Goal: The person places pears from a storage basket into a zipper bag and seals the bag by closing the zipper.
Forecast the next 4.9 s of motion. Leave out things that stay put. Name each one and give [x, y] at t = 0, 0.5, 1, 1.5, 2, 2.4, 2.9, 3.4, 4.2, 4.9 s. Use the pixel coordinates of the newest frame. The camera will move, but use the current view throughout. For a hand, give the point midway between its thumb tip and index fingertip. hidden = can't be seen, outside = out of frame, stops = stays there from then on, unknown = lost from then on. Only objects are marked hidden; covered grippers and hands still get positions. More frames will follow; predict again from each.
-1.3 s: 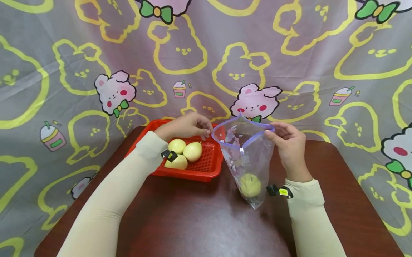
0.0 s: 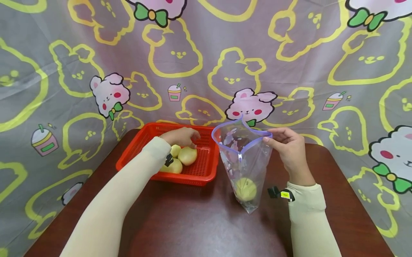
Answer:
yellow pear: [187, 155] [187, 155] [187, 155] [189, 156] [190, 156] [191, 152] [193, 149] [193, 148] [199, 140] [198, 133]
left hand: [198, 144] [198, 145] [195, 145] [197, 152] [196, 153] [197, 148] [197, 147] [197, 146] [203, 138] [202, 131]

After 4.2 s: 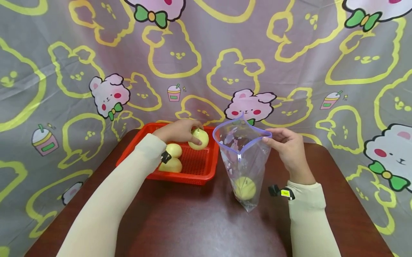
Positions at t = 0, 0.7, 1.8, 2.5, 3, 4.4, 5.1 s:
yellow pear: [198, 139] [198, 133] [206, 120] [215, 118] [224, 123] [233, 135] [235, 140]
left hand: [202, 137] [201, 130] [210, 118] [219, 114] [229, 120] [238, 135] [240, 141]

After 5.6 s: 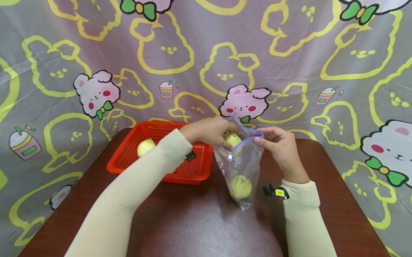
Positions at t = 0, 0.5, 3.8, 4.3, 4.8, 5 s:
yellow pear: [232, 144] [234, 150] hidden hidden [238, 167] [238, 167]

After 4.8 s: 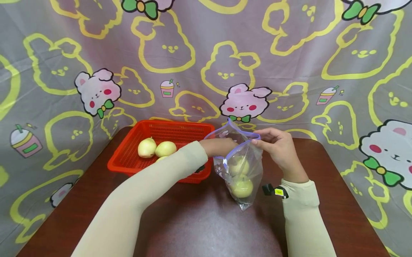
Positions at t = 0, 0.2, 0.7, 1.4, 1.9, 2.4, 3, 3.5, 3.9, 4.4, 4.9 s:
left hand: [238, 157] [238, 157] [234, 153] [225, 143] [216, 137] [206, 135] [192, 137] [182, 140] [176, 143] [169, 144] [166, 149]

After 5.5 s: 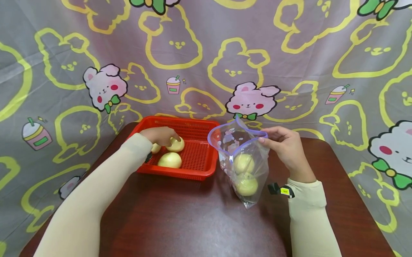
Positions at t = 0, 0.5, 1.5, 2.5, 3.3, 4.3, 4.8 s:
yellow pear: [175, 144] [178, 144] [184, 145] [188, 145] [183, 143] [187, 131] [199, 125]
left hand: [174, 143] [178, 141] [187, 142] [191, 145] [187, 142] [190, 131] [200, 124]

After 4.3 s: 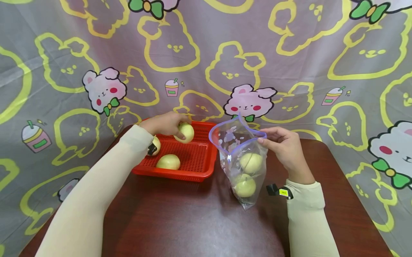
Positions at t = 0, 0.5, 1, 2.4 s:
yellow pear: [184, 133] [195, 126] [205, 122] [226, 136]
left hand: [188, 133] [198, 126] [208, 123] [228, 137]

